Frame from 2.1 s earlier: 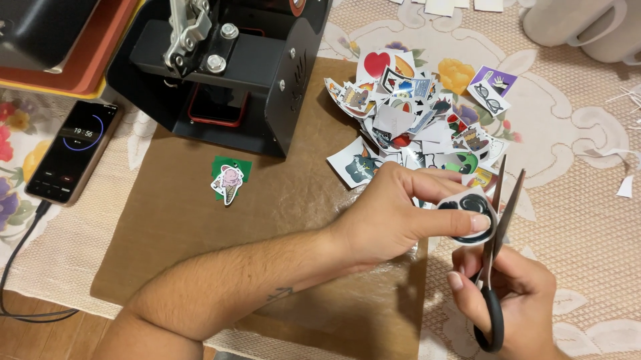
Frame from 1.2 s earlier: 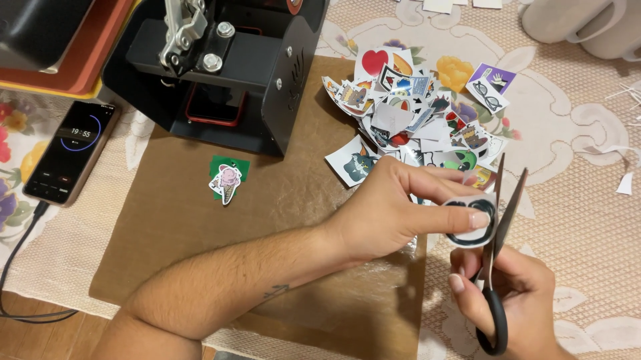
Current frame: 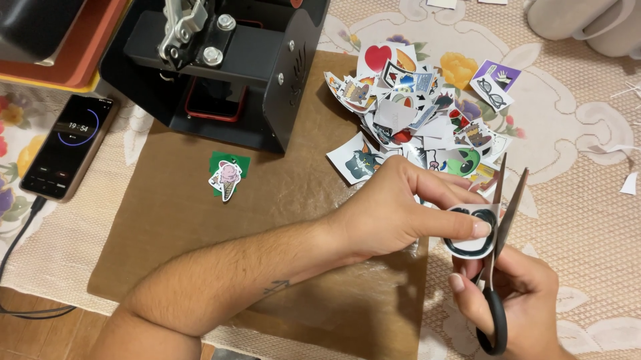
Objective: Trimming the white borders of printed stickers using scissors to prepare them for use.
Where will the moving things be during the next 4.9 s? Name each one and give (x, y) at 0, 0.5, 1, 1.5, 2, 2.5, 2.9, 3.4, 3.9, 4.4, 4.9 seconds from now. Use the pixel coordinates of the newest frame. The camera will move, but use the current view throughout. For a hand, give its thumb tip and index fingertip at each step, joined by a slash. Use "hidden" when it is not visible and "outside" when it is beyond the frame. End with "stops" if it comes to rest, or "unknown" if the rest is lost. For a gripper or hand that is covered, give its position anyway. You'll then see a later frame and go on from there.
black-handled scissors: (490, 264) (531, 248) (510, 230) (499, 220) outside (539, 237) (488, 256) stops
headphones sticker: (471, 230) (470, 226) (475, 221) (483, 236) (467, 201) (484, 209) (475, 224) (479, 230) (477, 225) (475, 217) (475, 214)
curved white paper offcut: hidden (504, 223) (549, 197) (588, 175) (622, 155) (628, 162) stops
left hand: (483, 233)/(485, 216) (485, 226)/(487, 213) (487, 221)/(490, 207) (494, 236)/(499, 231) (477, 217)/(497, 198) (490, 210)/(491, 202) (492, 220)/(475, 237) (492, 230)/(482, 243) (489, 226)/(474, 232) (484, 216)/(465, 221) (483, 214)/(466, 218)
right hand: (452, 275)/(471, 289) (481, 254)/(492, 264) (464, 244)/(477, 222) (439, 247)/(460, 229) (620, 158)/(638, 159) (481, 254)/(504, 251) (445, 271)/(461, 280) (451, 270)/(469, 281) stops

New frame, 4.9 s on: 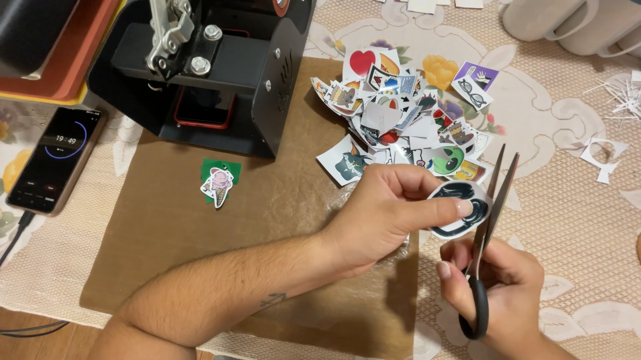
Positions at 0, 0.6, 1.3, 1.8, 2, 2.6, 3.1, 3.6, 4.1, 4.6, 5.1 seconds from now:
headphones sticker: (459, 209) (458, 220) (455, 206) (451, 218) (448, 218) (451, 223) (456, 224) (458, 223) (457, 215) (454, 205) (450, 202)
left hand: (466, 209)/(450, 213) (467, 226)/(453, 227) (465, 207)/(459, 203) (462, 219)/(463, 215) (463, 219)/(461, 214) (464, 224)/(463, 220) (467, 226)/(463, 224) (463, 225)/(465, 220) (466, 218)/(466, 209) (464, 209)/(465, 201) (464, 206)/(460, 204)

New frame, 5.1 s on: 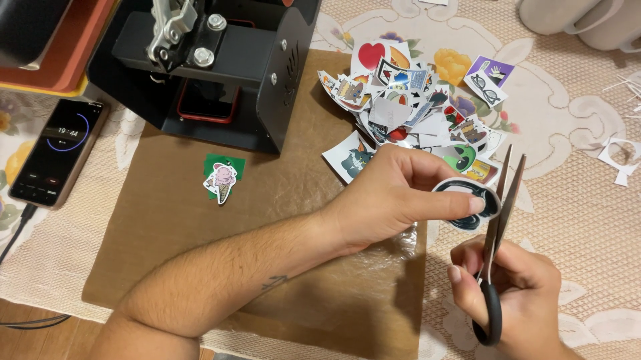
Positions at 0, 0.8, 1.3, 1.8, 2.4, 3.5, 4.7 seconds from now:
black-handled scissors: (489, 253) (489, 253) (491, 247) (530, 235) (490, 198) (367, 258) (368, 257)
headphones sticker: (467, 204) (467, 206) (469, 209) (469, 212) (235, 192) stops
thin white paper trimming: hidden hidden hidden hidden (446, 223) (446, 219) (476, 204)
left hand: (480, 207)/(475, 205) (481, 208)/(453, 219) (484, 211)/(465, 220) (489, 218)/(469, 219) (240, 194)/(222, 186) (366, 240)/(375, 246) (368, 241)/(376, 246)
right hand: (451, 270)/(472, 283) (452, 269)/(468, 281) (455, 261)/(472, 274) (483, 245)/(500, 254) (459, 216)/(473, 219) (451, 222)/(449, 207) (478, 210)/(479, 198)

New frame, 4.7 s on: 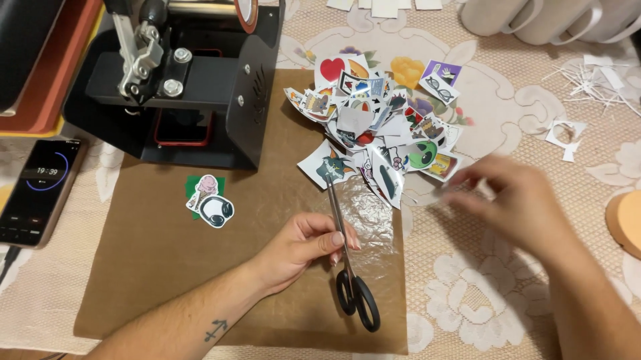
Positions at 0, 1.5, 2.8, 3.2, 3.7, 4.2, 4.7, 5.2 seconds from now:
black-handled scissors: (347, 255) (343, 251) (437, 229) (459, 198) (483, 189) (480, 200) (500, 199) (449, 232)
skateboard sticker: (387, 178) (387, 178) (387, 178) (390, 183) (415, 165) (427, 175) (422, 180) (428, 195)
left hand: (344, 240)/(353, 244) (343, 239)/(352, 245) (373, 195)/(375, 189) (387, 170)/(389, 171) (404, 164)/(407, 157) (428, 189)/(416, 182) (432, 186)/(432, 181) (445, 200)/(437, 220)
right hand: (444, 201)/(444, 189) (578, 132)/(563, 141) (409, 264)/(414, 229) (433, 215)/(442, 194) (452, 201)/(468, 188) (440, 209)/(463, 201) (454, 210)/(476, 201) (412, 254)/(431, 250)

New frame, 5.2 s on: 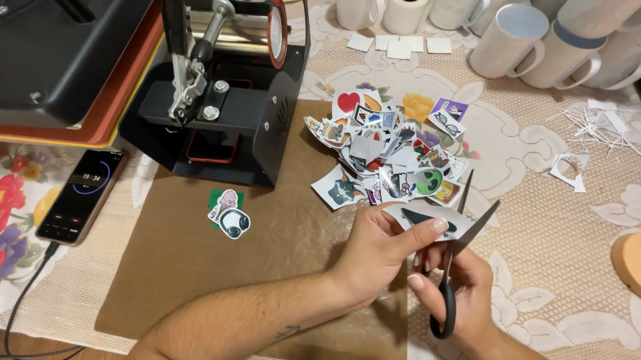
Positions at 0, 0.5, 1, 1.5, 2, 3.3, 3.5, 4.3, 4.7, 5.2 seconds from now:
skateboard sticker: (429, 221) (427, 219) (426, 213) (425, 208) (422, 203) (431, 209) (431, 209) (432, 206) (432, 214) (433, 216)
left hand: (444, 226)/(436, 244) (447, 224)/(437, 246) (442, 218)/(434, 239) (437, 214)/(398, 235) (432, 209)/(400, 230) (437, 213)/(407, 233) (436, 212)/(422, 226) (428, 199)/(429, 197) (431, 206)/(429, 208) (433, 208)/(429, 209)
right hand: (414, 277)/(432, 275) (413, 272)/(437, 277) (415, 271)/(433, 276) (415, 275)/(434, 284) (413, 278)/(430, 289) (422, 280)/(433, 283) (423, 280)/(432, 283) (421, 277)/(419, 258) (419, 277)/(424, 273) (421, 275)/(432, 278)

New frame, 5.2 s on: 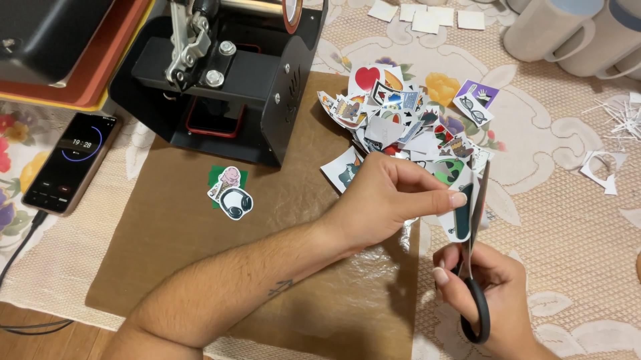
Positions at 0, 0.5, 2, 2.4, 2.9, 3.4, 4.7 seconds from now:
skateboard sticker: (461, 210) (460, 209) (467, 231) (469, 235) (462, 228) (446, 212) (451, 200)
left hand: (462, 200)/(455, 202) (460, 199)/(456, 199) (467, 225)/(465, 217) (468, 228)/(465, 221) (465, 217)/(463, 213) (460, 199)/(457, 198) (464, 214)/(467, 202)

